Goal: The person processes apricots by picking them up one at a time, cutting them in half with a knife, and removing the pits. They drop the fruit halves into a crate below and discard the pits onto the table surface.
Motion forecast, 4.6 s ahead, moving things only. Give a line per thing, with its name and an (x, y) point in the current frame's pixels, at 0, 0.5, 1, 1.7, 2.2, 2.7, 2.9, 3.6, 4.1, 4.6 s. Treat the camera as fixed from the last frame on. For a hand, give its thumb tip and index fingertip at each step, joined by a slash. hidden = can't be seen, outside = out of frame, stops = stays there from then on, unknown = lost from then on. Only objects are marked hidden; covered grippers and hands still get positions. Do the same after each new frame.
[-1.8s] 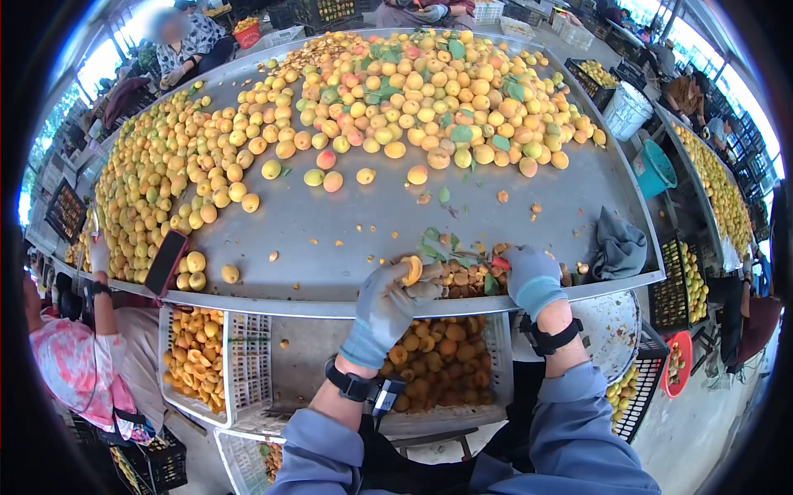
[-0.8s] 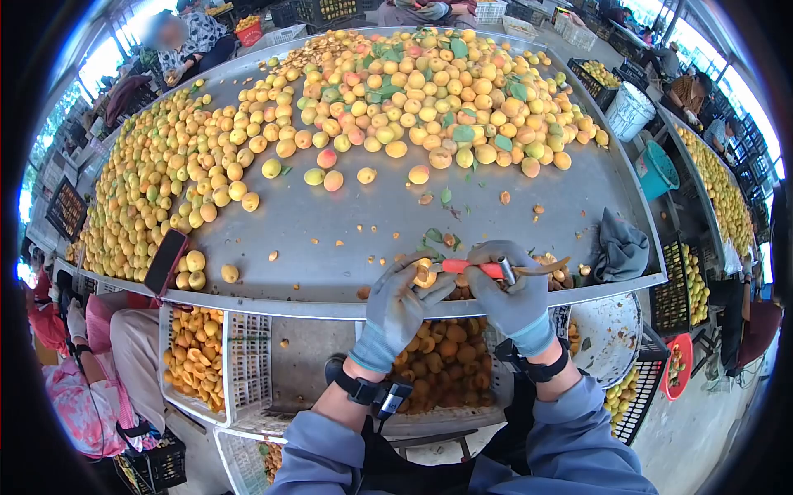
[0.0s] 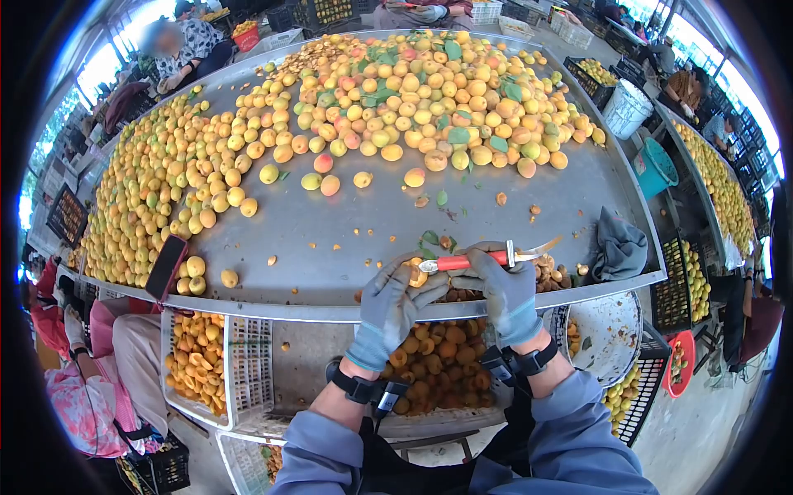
red-handled curved knife: (496, 259) (497, 262) (494, 255) (535, 249) (528, 251) (529, 243) (518, 238) (517, 233) (523, 241) (521, 242)
red-blushed apricot: (323, 163) (323, 163) (323, 163) (323, 163) (323, 163) (323, 163) (323, 163) (339, 171) (370, 208) (400, 247)
yellow-orange apricot: (330, 186) (330, 186) (330, 186) (330, 186) (330, 186) (330, 186) (330, 186) (353, 220) (372, 250) (425, 277)
left hand: (401, 265)/(419, 254) (400, 263)/(417, 254) (397, 255)/(412, 253) (461, 344)/(462, 321) (431, 310)/(432, 302) (397, 259)/(393, 246) (349, 200)/(331, 166) (342, 190)/(335, 161) (373, 212)/(361, 197) (385, 243)/(397, 235)
right hand: (477, 255)/(468, 250) (472, 262)/(467, 253) (482, 249)/(471, 243) (521, 241)/(513, 231) (510, 244)/(503, 237) (513, 237)/(508, 231) (501, 235)/(499, 227) (499, 232)/(497, 223) (505, 239)/(503, 231) (503, 243)/(500, 235)

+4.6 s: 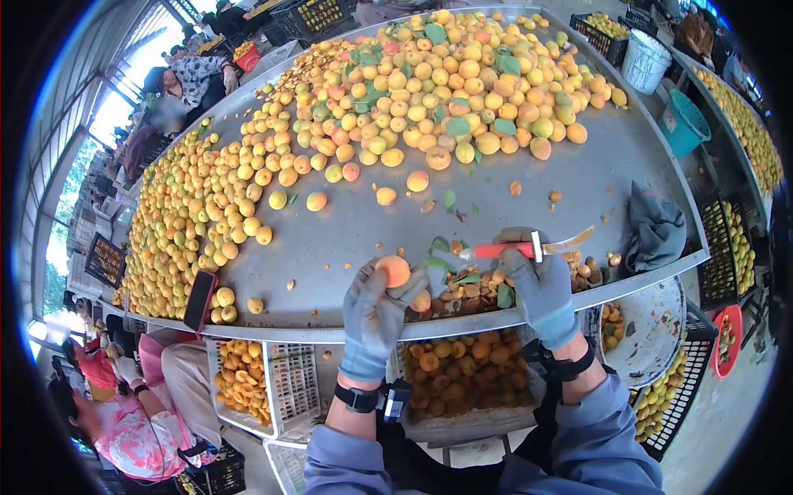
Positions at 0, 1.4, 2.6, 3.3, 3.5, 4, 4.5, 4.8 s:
red-handled curved knife: (527, 250) (496, 269) (446, 284) (441, 282) (449, 277) (448, 288) (459, 270) (456, 275)
red-blushed apricot: (392, 271) (426, 289) (430, 293) (421, 289) (424, 288) (423, 281) (440, 301) (440, 290)
left hand: (372, 271)/(388, 257) (425, 297)/(422, 269) (423, 296)/(433, 274) (422, 290)/(430, 271) (424, 290)/(429, 268) (425, 290)/(428, 266) (447, 309)/(450, 279) (442, 298)/(441, 269)
right hand: (505, 254)/(503, 244) (486, 283)/(479, 263) (455, 307)/(447, 270) (442, 303)/(444, 269) (447, 297)/(456, 280) (460, 277)/(445, 304) (461, 272)/(463, 283) (464, 275)/(462, 275)

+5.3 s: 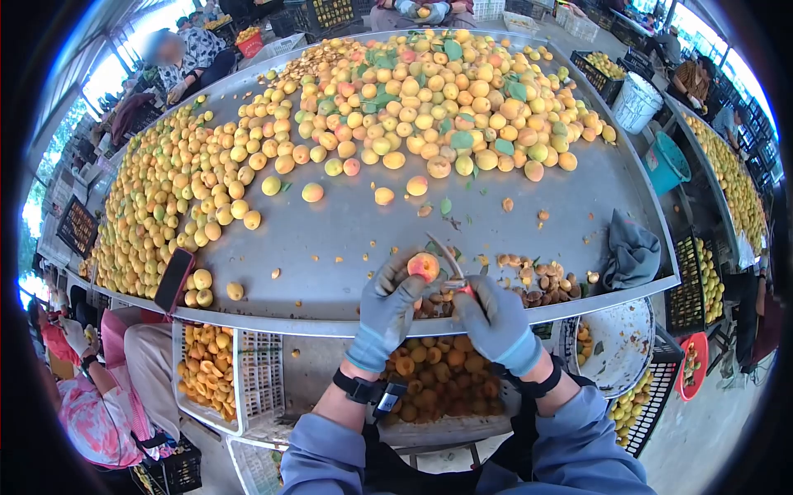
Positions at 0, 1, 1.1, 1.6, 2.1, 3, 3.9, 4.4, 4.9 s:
red-handled curved knife: (462, 285) (445, 295) (445, 294) (445, 296) (447, 297) (442, 299) (488, 266) stops
red-blushed apricot: (423, 267) (423, 268) (426, 269) (420, 265) (421, 265) (419, 265) (439, 286) (443, 290) (433, 281)
left hand: (418, 276)/(415, 248) (413, 276)/(419, 254) (412, 272)/(424, 255) (417, 274)/(404, 246) (418, 273)/(415, 249) (412, 265)/(420, 252) (433, 292)/(427, 268) (437, 298)/(434, 275) (392, 275)/(420, 275)
right hand: (458, 301)/(462, 291) (436, 308)/(449, 289) (440, 308)/(450, 286) (438, 308)/(450, 288) (441, 311)/(452, 288) (434, 310)/(447, 293) (436, 313)/(437, 263) (442, 312)/(440, 266) (457, 298)/(450, 260)

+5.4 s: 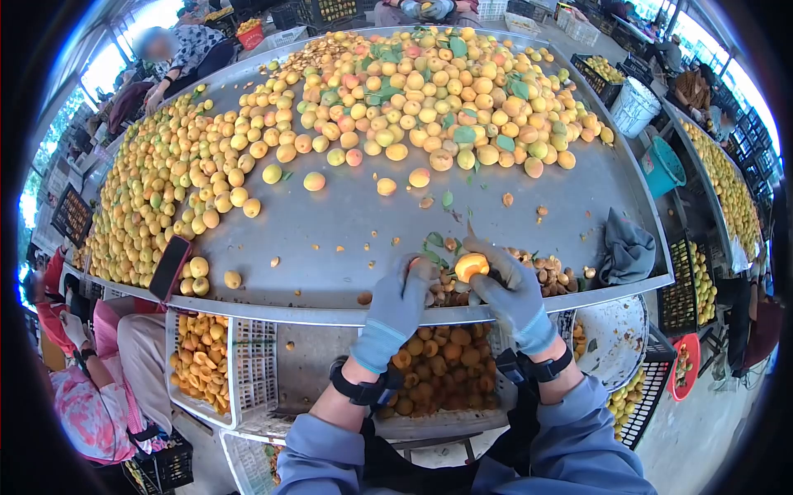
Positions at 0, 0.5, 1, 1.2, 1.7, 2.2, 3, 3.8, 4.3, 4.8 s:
red-handled curved knife: (473, 238) (473, 238) (497, 258) (496, 259) (511, 241) (468, 277) (458, 282) (455, 284) (454, 286) (448, 291)
red-blushed apricot: (468, 267) (438, 295) hidden hidden hidden hidden hidden hidden hidden hidden
yellow-orange apricot: (419, 289) (419, 289) (419, 289) (403, 290) (413, 260) (425, 262) (426, 261) (425, 256) (421, 257) (410, 258)
left hand: (422, 261)/(426, 262) (449, 299)/(444, 285) (434, 311)/(419, 292) (414, 296)/(397, 281) (414, 277)/(405, 242) (427, 281)/(415, 248) (427, 281)/(412, 240) (423, 268)/(420, 244) (419, 272)/(404, 234) (410, 276)/(395, 232)
right hand: (477, 278)/(467, 244) (465, 307)/(457, 273) (497, 272)/(502, 251) (498, 276)/(504, 256) (510, 256)/(511, 246) (477, 296)/(468, 286) (457, 297)/(461, 278) (454, 302)/(457, 270) (451, 301)/(458, 271) (447, 308)/(452, 275)

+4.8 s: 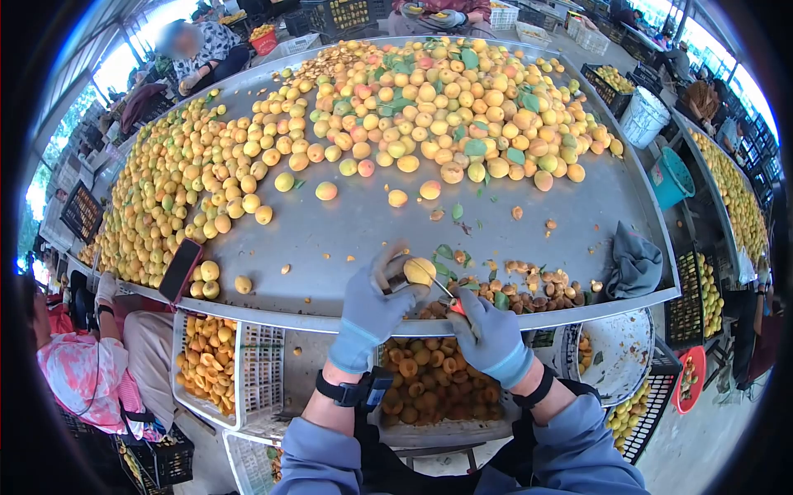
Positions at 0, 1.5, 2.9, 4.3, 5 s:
red-handled curved knife: (455, 304) (455, 303) (515, 259) (543, 236) (554, 232)
yellow-orange apricot: (419, 271) (435, 274) (416, 268) (441, 291) (427, 287)
left hand: (418, 288)/(405, 244) (434, 271)/(442, 267) (403, 259)/(417, 259) (430, 288)/(447, 279) (412, 281)/(434, 269)
right hand: (454, 321)/(459, 288) (447, 322)/(460, 287) (511, 277)/(524, 250) (511, 267)/(520, 249) (552, 256)/(552, 249)

